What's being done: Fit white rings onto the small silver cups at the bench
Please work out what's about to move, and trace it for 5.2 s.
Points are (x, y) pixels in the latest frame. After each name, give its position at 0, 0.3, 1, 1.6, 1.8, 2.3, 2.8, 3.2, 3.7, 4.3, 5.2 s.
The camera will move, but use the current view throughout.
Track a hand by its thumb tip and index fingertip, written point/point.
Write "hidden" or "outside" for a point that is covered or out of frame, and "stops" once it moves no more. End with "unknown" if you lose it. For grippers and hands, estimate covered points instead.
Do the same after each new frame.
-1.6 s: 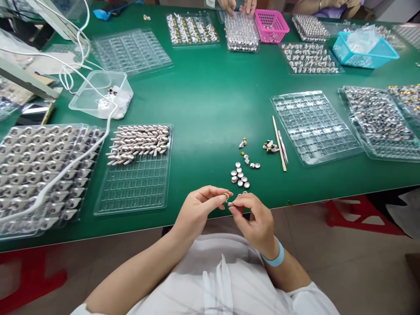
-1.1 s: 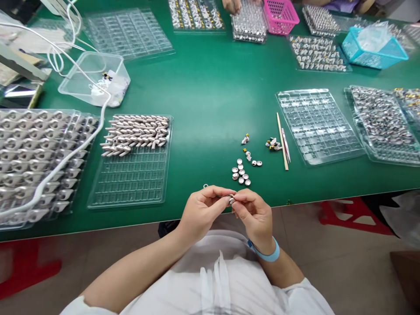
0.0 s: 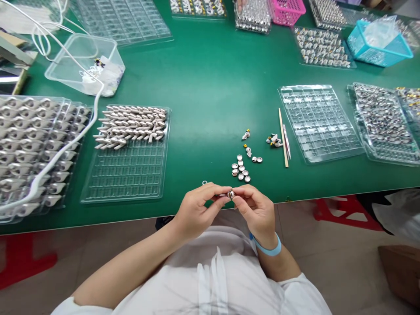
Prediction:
silver earbud-shaped assembly: (231, 194) (230, 194) (227, 200) (229, 202) (231, 200) (230, 198) (229, 202) stops
left hand: (229, 197)/(234, 192) (227, 196)/(229, 192) (229, 198)/(227, 199) (230, 199)/(229, 197) (232, 199)/(227, 192) (223, 200)/(232, 197) (222, 204)/(232, 204) (221, 205)/(229, 204) stops
right hand: (235, 198)/(232, 193) (236, 200)/(232, 194) (233, 205)/(226, 197) (232, 206)/(228, 199) (234, 203)/(231, 198) (232, 202)/(229, 196) (231, 206)/(229, 197) (232, 205)/(229, 198) (231, 206)/(229, 198) (230, 208)/(228, 201) (229, 207)/(226, 201)

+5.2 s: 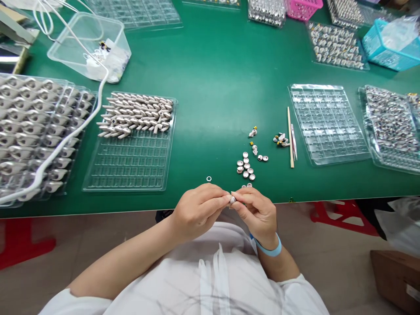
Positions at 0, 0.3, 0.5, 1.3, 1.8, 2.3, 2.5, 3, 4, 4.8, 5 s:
silver earbud-shaped assembly: (232, 199) (231, 200) (230, 198) (231, 192) (231, 192) (231, 193) (231, 193) (231, 195) (230, 195) (230, 188) (231, 189)
left hand: (225, 202)/(234, 204) (223, 203)/(231, 204) (223, 201)/(230, 202) (224, 198)/(235, 193) (224, 199)/(237, 194) (225, 199)/(233, 195) (225, 199)/(234, 197) (225, 202)/(234, 199) (223, 199)/(235, 198) (227, 191)/(231, 191) (229, 191)/(233, 185)
right hand: (234, 204)/(231, 198) (234, 205)/(230, 199) (234, 204)/(229, 197) (233, 200)/(228, 190) (233, 199)/(226, 191) (232, 200)/(227, 189) (233, 201)/(227, 189) (233, 203)/(227, 190) (232, 203)/(224, 192) (233, 198)/(225, 186) (235, 197)/(227, 187)

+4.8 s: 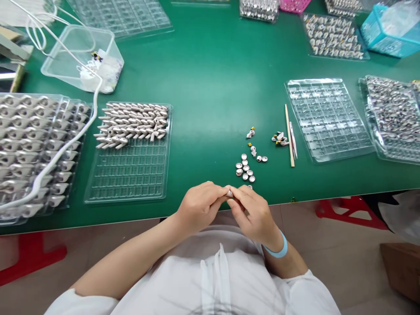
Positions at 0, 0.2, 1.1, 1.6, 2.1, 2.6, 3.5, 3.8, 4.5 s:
silver earbud-shaped assembly: (230, 192) (230, 193) (225, 195) (204, 196) (178, 198) (175, 188) (118, 142) (121, 139) (126, 144)
left hand: (227, 195)/(231, 195) (229, 196)/(232, 190) (227, 205)/(229, 191) (206, 200)/(210, 192) (174, 205)/(185, 188) (176, 195)/(176, 182) (126, 143)/(126, 147) (125, 141)/(125, 145) (135, 146)/(131, 145)
right hand: (233, 202)/(224, 190) (235, 202)/(226, 191) (230, 198)/(222, 204) (250, 196)/(241, 203) (257, 189)/(249, 193) (242, 198)/(233, 187) (255, 186)/(251, 179) stops

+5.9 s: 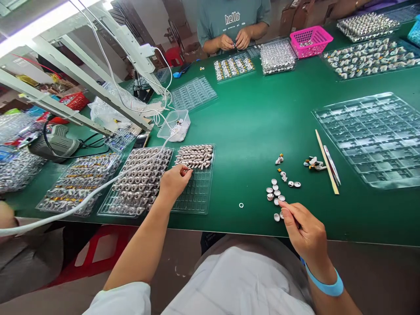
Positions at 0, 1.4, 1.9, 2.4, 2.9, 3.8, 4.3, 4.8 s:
silver part with yellow tab: (283, 175) (283, 175) (283, 175) (283, 175) (283, 175) (282, 174) (273, 205) (263, 218)
left hand: (190, 171)/(188, 171) (244, 212)/(246, 211) (189, 177)/(188, 175) (182, 169)/(183, 166) (181, 170)/(182, 168) (246, 202)/(248, 199) (256, 215)/(261, 205) (262, 223)/(262, 223)
right hand: (284, 213)/(277, 202) (303, 212)/(298, 210) (295, 210)/(294, 205) (293, 210)/(292, 206) (294, 210)/(290, 207) (284, 172)/(286, 179) (278, 206)/(273, 208) (270, 223)/(264, 222)

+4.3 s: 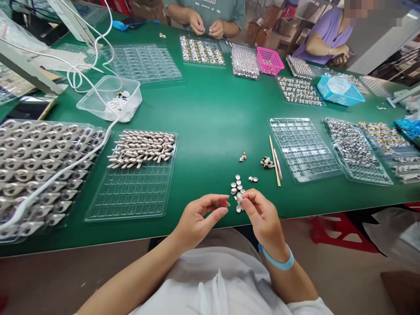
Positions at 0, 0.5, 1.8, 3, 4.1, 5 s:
silver part with yellow tab: (240, 199) (230, 212) (235, 221) (234, 228) (258, 215) (246, 223)
small silver cup: (239, 195) (239, 195) (239, 195) (239, 195) (238, 195) (234, 208)
left hand: (225, 210)/(229, 199) (230, 216)/(229, 217) (232, 219)/(234, 217) (224, 224)/(224, 233) (238, 199)/(238, 197) (236, 211)/(237, 207)
right hand: (245, 199)/(240, 202) (236, 215)/(231, 215) (238, 220)/(237, 221) (235, 228)/(235, 232) (260, 213)/(260, 216) (244, 221)/(242, 222)

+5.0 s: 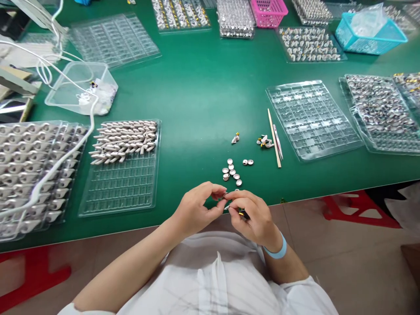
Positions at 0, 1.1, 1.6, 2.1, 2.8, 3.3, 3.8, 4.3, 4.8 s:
silver part with yellow tab: (236, 211) (223, 202) (225, 202) (219, 198) (219, 200) (223, 198) (222, 199) (224, 204) (223, 212)
small silver cup: (224, 196) (212, 202) (212, 203) (209, 200) (209, 202) (213, 200) (211, 201) (213, 206) (212, 214)
small white ring: (226, 208) hidden hidden hidden (203, 191) stops
left hand: (224, 199)/(226, 195) (214, 203)/(223, 197) (213, 206)/(223, 197) (213, 201)/(216, 198) (214, 204)/(216, 203) (218, 201)/(220, 198) (215, 202)/(218, 201) (213, 206)/(219, 203) (216, 212)/(214, 215)
right hand: (233, 210)/(229, 211) (222, 201)/(225, 209) (219, 200)/(224, 204) (218, 205)/(217, 201) (219, 206)/(216, 203) (224, 201)/(222, 199) (221, 204)/(221, 199) (225, 210)/(222, 203) (223, 212)/(220, 208)

